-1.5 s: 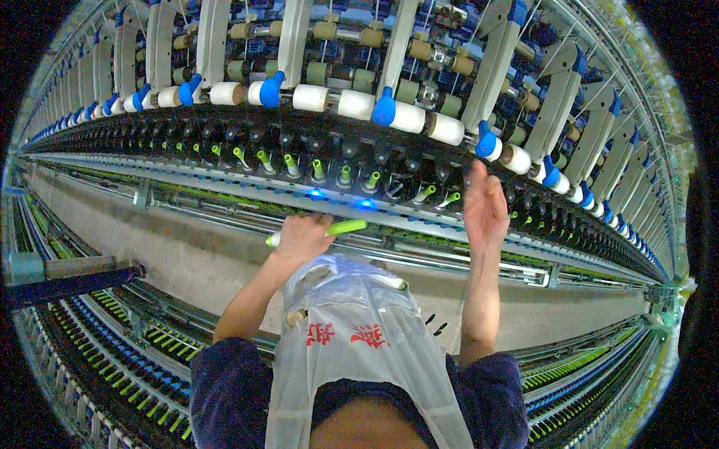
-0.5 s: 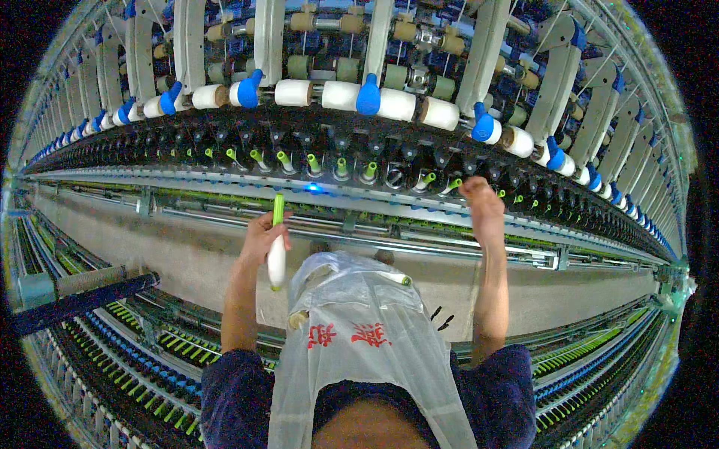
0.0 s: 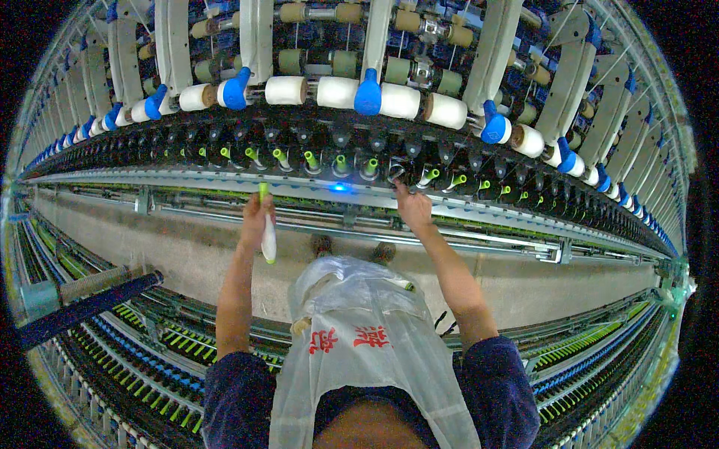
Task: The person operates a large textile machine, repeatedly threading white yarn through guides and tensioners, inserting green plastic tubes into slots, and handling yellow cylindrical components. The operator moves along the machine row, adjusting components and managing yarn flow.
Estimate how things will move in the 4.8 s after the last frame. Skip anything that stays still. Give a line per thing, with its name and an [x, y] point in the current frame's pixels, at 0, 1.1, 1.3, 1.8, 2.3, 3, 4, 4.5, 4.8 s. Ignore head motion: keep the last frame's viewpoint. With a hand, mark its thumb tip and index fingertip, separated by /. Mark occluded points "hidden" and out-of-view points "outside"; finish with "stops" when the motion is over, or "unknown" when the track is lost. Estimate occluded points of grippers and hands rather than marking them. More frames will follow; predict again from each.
green bobbin tube with white yarn: [267, 223] [409, 171] stops
green bobbin tube with white yarn: [371, 168] [371, 168] [371, 168] [371, 168] [371, 168] [355, 171] [379, 207] [242, 225] [246, 228]
left hand: [267, 198]/[268, 201] [386, 222]/[388, 224] [381, 198]/[382, 198] [346, 199]/[348, 199] [435, 154]/[431, 136] [394, 150]/[385, 128] [392, 235]/[374, 165] [249, 235]/[250, 221] [239, 214]/[247, 212]
right hand: [399, 194]/[397, 181] [473, 140]/[448, 145] [484, 139]/[458, 143] [403, 199]/[401, 207] [470, 62]/[470, 47] [411, 236]/[415, 213] [409, 183]/[406, 193] [461, 205]/[461, 202] [398, 209]/[395, 192]

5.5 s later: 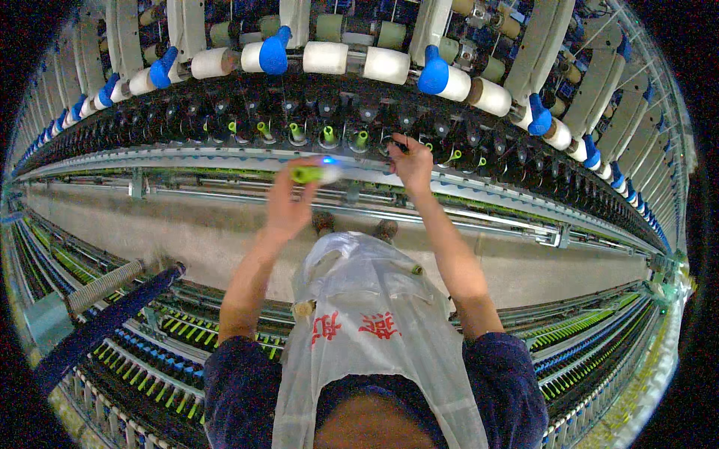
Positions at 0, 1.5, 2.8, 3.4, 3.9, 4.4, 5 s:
green bobbin tube with white yarn: [315, 174] [406, 145] stops
green bobbin tube with white yarn: [359, 140] [359, 140] [360, 138] [372, 176] [379, 191] [262, 222] [229, 215]
left hand: [315, 179]/[312, 162] [337, 174]/[343, 172] [373, 143]/[368, 123] [387, 220]/[374, 120] [404, 216]/[373, 140] [277, 222]/[276, 204] [222, 190]/[230, 187]
right hand: [394, 144]/[398, 137] [414, 170]/[412, 174] [420, 215]/[423, 196] [415, 237]/[395, 221] [405, 176]/[403, 183] [470, 166]/[467, 167] [372, 178]/[369, 163]

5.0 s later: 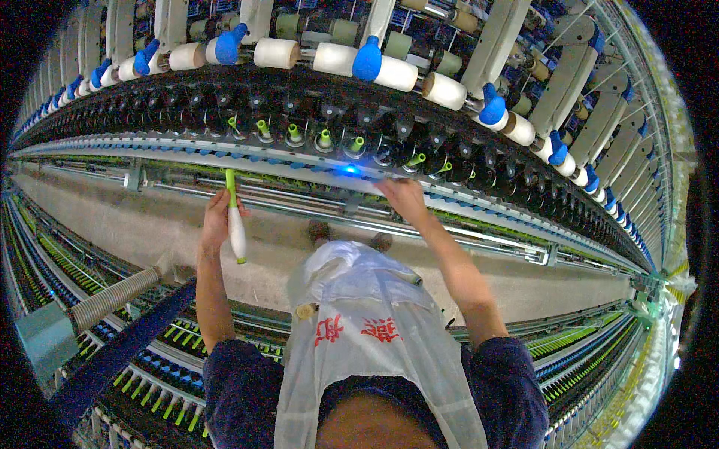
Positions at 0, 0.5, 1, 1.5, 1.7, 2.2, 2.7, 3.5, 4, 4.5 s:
green bobbin tube with white yarn: [236, 217] [260, 189] [316, 202] [312, 203] [311, 201] [311, 205] [311, 209] [317, 205] [387, 142] [384, 155]
left hand: [227, 190]/[235, 188] [262, 183]/[257, 178] [316, 208]/[311, 193] [316, 209]/[309, 195] [315, 207]/[309, 192] [316, 210]/[309, 195] [316, 213]/[310, 199] [322, 210]/[317, 195] [390, 157]/[390, 134] [360, 204]/[360, 193]
right hand: [378, 191]/[377, 176] [386, 174]/[388, 166] [395, 145]/[402, 139] [381, 191]/[388, 189] [393, 165]/[405, 149] [394, 165]/[406, 152] [392, 169]/[401, 156] [387, 151]/[391, 154] [410, 125]/[397, 134] [458, 115]/[422, 118]

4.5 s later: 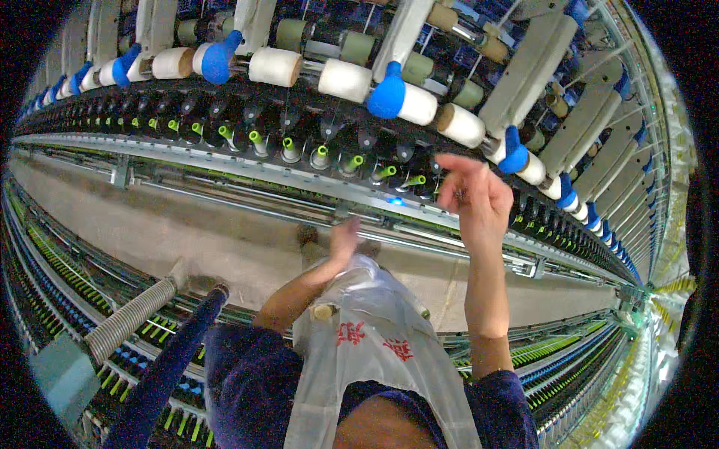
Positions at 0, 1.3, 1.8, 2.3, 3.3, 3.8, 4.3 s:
green bobbin tube with white yarn: [353, 165] [353, 165] [365, 160] [367, 192] [355, 192] [208, 215] [204, 212]
left hand: [356, 217]/[356, 206] [422, 190]/[424, 179] [372, 162]/[365, 146] [361, 192]/[371, 131] [339, 229]/[328, 171] [213, 220]/[213, 202] [192, 186]/[204, 185]
right hand: [481, 160]/[441, 154] [488, 89]/[491, 82] [394, 259]/[395, 252] [389, 270]/[390, 245] [399, 171]/[387, 178] [438, 214]/[435, 212] [356, 209]/[360, 194]

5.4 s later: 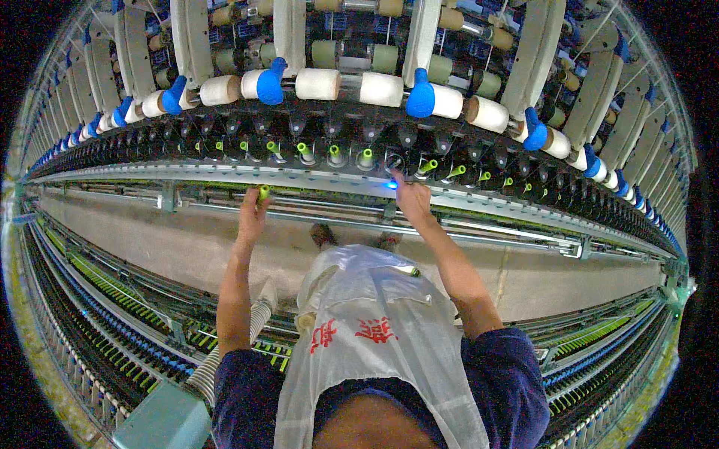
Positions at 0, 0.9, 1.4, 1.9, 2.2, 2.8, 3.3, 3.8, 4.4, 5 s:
green bobbin tube with white yarn: [262, 196] [401, 162] [369, 159] [369, 159] [369, 159] hidden hidden hidden hidden hidden
left hand: [265, 197]/[261, 187] [413, 172]/[403, 157] [379, 193]/[380, 195] [382, 226]/[383, 223] [457, 153]/[458, 142] [374, 217]/[383, 204] [221, 262]/[221, 261] [252, 328]/[256, 327] [162, 292]/[165, 292] [118, 271]/[121, 271]
right hand: [403, 186]/[396, 175] [441, 144]/[423, 146] [481, 147]/[469, 153] [405, 197]/[404, 198] [504, 82]/[512, 67] [370, 202]/[383, 165] [206, 273]/[203, 257] [134, 256]/[131, 251] [81, 252]/[81, 250] [73, 243]/[74, 243]

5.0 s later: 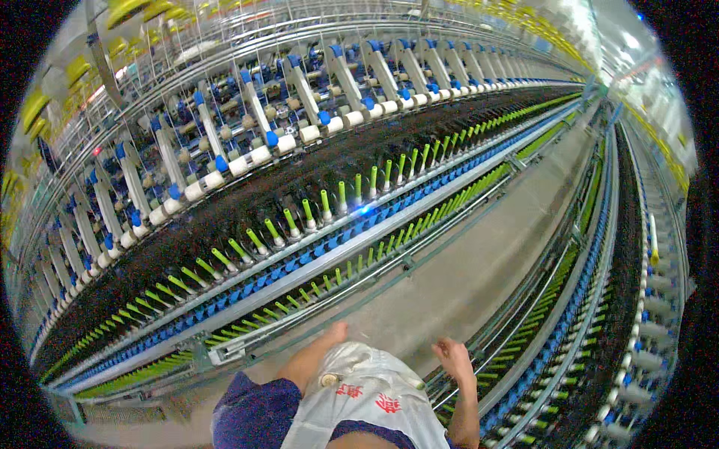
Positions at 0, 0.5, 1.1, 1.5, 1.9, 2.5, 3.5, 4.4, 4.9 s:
green bobbin tube with white yarn: hidden [359, 186] [359, 186] [359, 186] [359, 186] [359, 186] [359, 186] [358, 183] [364, 122]
left hand: [348, 332]/[347, 331] [323, 85]/[324, 71] [309, 88]/[311, 73] [333, 111]/[329, 113] [319, 98]/[318, 99] [325, 116]/[326, 114] [382, 191]/[379, 191] [364, 198]/[354, 199] [344, 137]/[348, 131]
right hand: [435, 348]/[439, 341] [415, 243]/[417, 241] [412, 212]/[407, 208] [409, 207]/[404, 204] [402, 197]/[399, 195] [372, 119]/[372, 125] [389, 186]/[385, 192] [365, 253]/[363, 251] [405, 163]/[398, 161]

